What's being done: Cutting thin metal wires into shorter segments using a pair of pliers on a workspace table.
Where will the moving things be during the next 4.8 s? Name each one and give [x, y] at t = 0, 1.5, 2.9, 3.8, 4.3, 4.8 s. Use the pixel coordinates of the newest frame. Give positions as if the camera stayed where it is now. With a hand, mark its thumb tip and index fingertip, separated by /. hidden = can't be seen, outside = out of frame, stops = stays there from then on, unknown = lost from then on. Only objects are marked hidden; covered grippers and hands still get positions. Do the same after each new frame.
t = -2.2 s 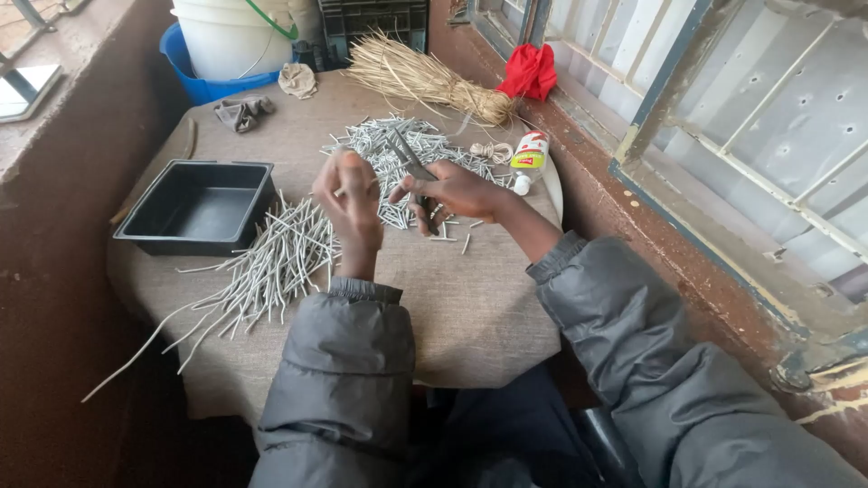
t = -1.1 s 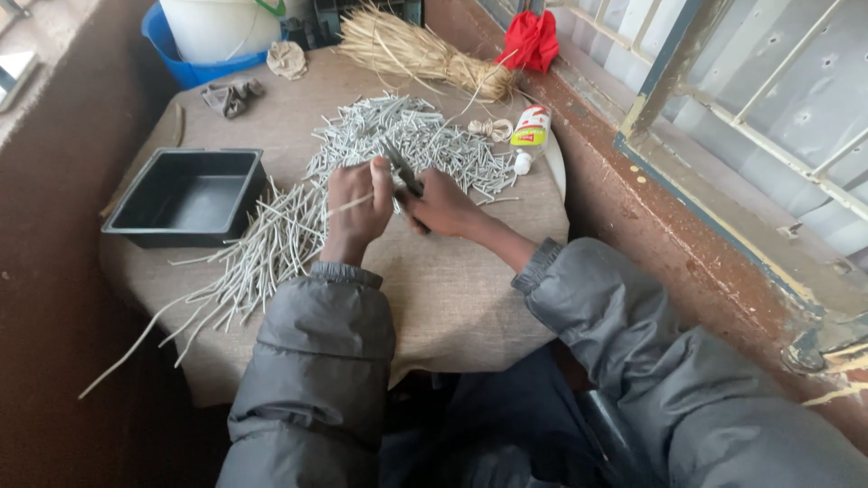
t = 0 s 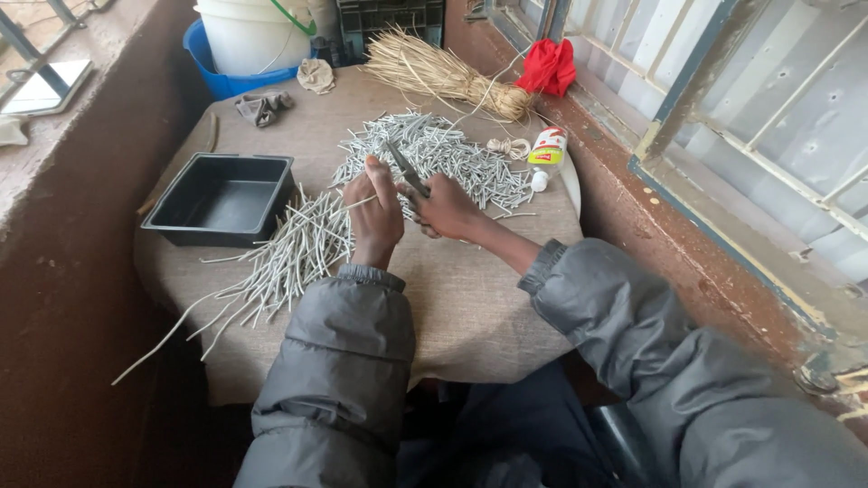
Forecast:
dark metal pliers: [411, 175] [413, 190] [459, 178] [471, 159] [443, 210] [436, 215]
long thin metal wire: [373, 198] [364, 191] hidden [408, 175] [390, 187] [385, 187]
left hand: [370, 164]/[392, 195] [362, 161]/[385, 197] [286, 204]/[308, 188] [424, 180]/[414, 168] [403, 180]/[381, 189] [397, 175]/[369, 180]
right hand: [403, 191]/[417, 221] [394, 205]/[388, 232] [449, 174]/[418, 202] [444, 164]/[433, 182] [428, 220]/[426, 233] [420, 221]/[438, 218]

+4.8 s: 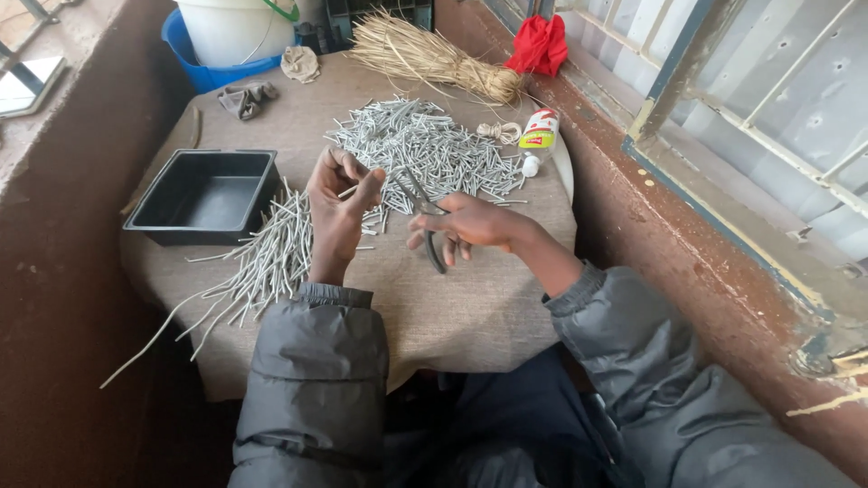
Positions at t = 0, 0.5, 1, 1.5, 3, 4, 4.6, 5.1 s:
dark metal pliers: [425, 207] [404, 176] [413, 183] [409, 183] [397, 168] [388, 166] [383, 168] [378, 166]
long thin metal wire: [369, 182] [369, 193] [377, 206] [368, 201] [359, 195] [347, 192] [341, 185] [338, 181]
left hand: [380, 169]/[353, 175] [403, 184]/[369, 182] [404, 186]/[383, 205] [387, 172]/[382, 211] [359, 154]/[374, 199] [344, 153]/[373, 193] [330, 151]/[363, 188] [325, 150]/[361, 188]
right hand: [407, 215]/[428, 210] [392, 188]/[386, 207] [394, 201]/[402, 207] [395, 200]/[402, 217] [384, 192]/[398, 215] [383, 186]/[396, 210] [364, 196]/[387, 222] [367, 199]/[384, 215]

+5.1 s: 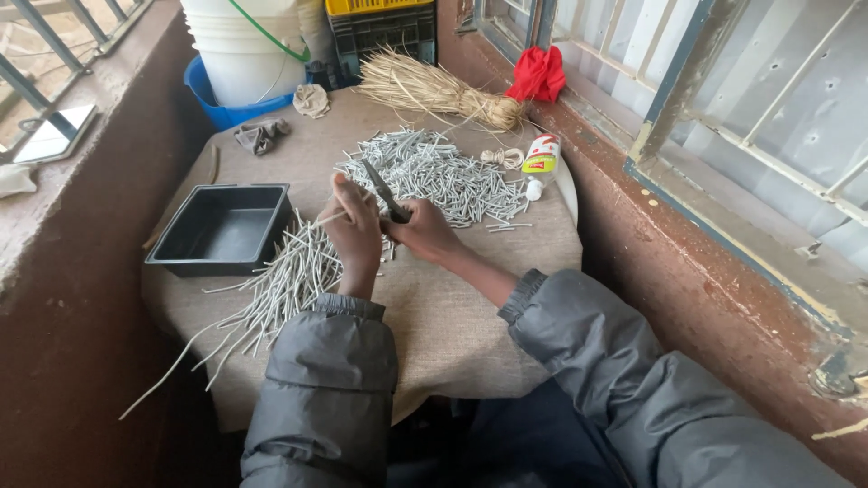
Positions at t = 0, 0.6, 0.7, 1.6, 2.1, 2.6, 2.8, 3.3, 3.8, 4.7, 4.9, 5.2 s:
dark metal pliers: [385, 194] [381, 194] [380, 194] [381, 195] [392, 197] [390, 206] [390, 206] [398, 209] [423, 193] [422, 182] stops
long thin metal wire: [347, 210] [342, 207] [344, 208] [342, 209] hidden hidden hidden hidden [351, 154] [373, 161] [384, 170] [382, 175]
left hand: [334, 182]/[369, 216] [329, 177]/[370, 212] [328, 178]/[367, 214] [332, 176]/[374, 216] [310, 173]/[345, 212] [295, 245]/[294, 240] [286, 227]/[298, 217] [406, 171]/[430, 154] [361, 151]/[369, 149] [388, 156]/[392, 151] [406, 169]/[408, 166] [398, 173]/[406, 174]
right hand: [375, 226]/[392, 241] [374, 218]/[397, 244] [375, 218]/[397, 242] [372, 221]/[390, 238] [380, 211]/[387, 242] [377, 220]/[376, 253] [377, 222]/[377, 249] [391, 217]/[397, 247] [400, 211]/[385, 188] [406, 190]/[394, 190] stops

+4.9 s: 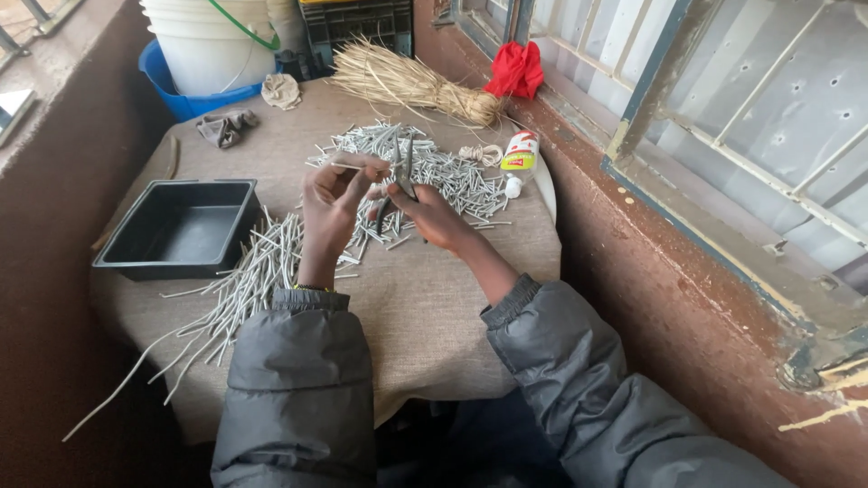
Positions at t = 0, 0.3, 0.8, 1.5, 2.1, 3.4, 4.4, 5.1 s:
dark metal pliers: [403, 179] [403, 178] [401, 181] [393, 187] [381, 203] [387, 190] [394, 186] [385, 185]
long thin metal wire: [358, 168] [356, 174] [357, 180] [350, 200] [345, 197] [349, 192] [359, 215] [339, 199]
left hand: [381, 168]/[384, 164] [372, 171]/[382, 173] [361, 183]/[380, 183] [353, 167]/[371, 202] [353, 169]/[355, 216] [332, 166]/[363, 207] [360, 174]/[376, 219] [341, 170]/[366, 209]
right hand: [386, 184]/[369, 187] [385, 185]/[369, 183] [384, 190]/[372, 203] [373, 211]/[385, 229] [366, 217]/[385, 236] [365, 192]/[376, 207] [368, 194]/[381, 223] [365, 199]/[369, 209]

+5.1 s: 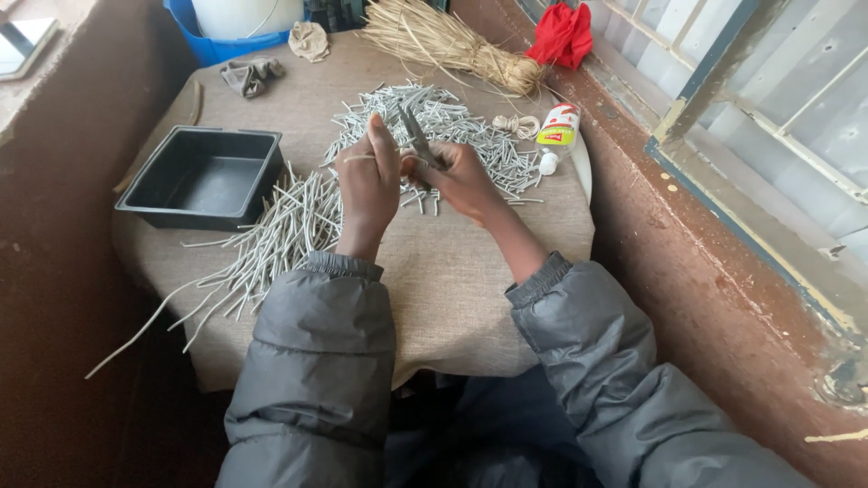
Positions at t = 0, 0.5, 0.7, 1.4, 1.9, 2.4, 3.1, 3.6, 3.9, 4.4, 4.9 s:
dark metal pliers: [420, 146] [422, 150] [422, 151] [418, 151] [406, 141] [406, 140] [404, 145] [402, 139] [406, 144] [408, 143] [399, 141]
long thin metal wire: [373, 157] [372, 156] [370, 154] [363, 155] [345, 152] [350, 150] [348, 150] [358, 148] [373, 148] stops
left hand: [379, 125]/[399, 171] [373, 123]/[394, 169] [373, 122]/[392, 171] [367, 124]/[392, 168] [330, 120]/[374, 161] [347, 116]/[390, 161] [337, 119]/[378, 159] [341, 115]/[376, 154] [349, 117]/[385, 156] [349, 121]/[381, 159] [334, 122]/[376, 159]
right hand: [398, 159]/[401, 171] [400, 178]/[404, 191] [396, 183]/[400, 182] [402, 165]/[423, 186] [380, 159]/[397, 162] [400, 148]/[416, 170] [384, 155]/[413, 181] [404, 153]/[408, 152] [405, 147]/[405, 153] [398, 151]/[417, 164] [392, 167]/[403, 150]

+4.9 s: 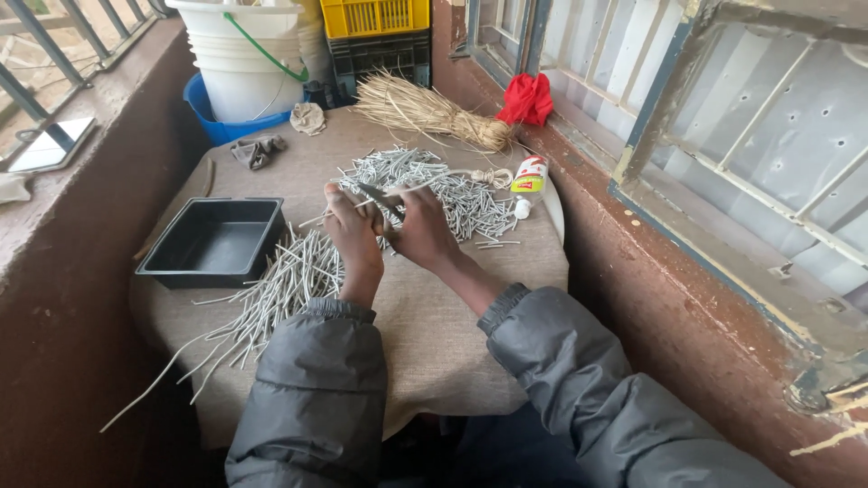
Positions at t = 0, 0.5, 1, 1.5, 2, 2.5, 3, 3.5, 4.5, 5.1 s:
dark metal pliers: [384, 201] [393, 197] [395, 202] [389, 207] [392, 204] [449, 178] [448, 176] [438, 175] [404, 203] [412, 198]
long thin metal wire: [361, 205] [373, 201] [374, 202] hidden hidden hidden hidden hidden [369, 183] [391, 194]
left hand: [325, 189]/[363, 217] [340, 184]/[373, 218] [337, 183]/[370, 216] [330, 182]/[365, 216] [312, 203]/[305, 213] [336, 231]/[355, 216] [393, 241]/[388, 243] [366, 198]/[367, 201] [362, 179]/[365, 176] [396, 200]/[397, 203]
right hand: [379, 223]/[388, 208] [381, 211]/[400, 216] [384, 208]/[387, 220] [381, 220]/[380, 228] [381, 216]/[381, 240] [454, 153]/[422, 186] [426, 181]/[414, 172] [423, 175]/[406, 169] [392, 213]/[387, 216] [400, 205]/[403, 225]

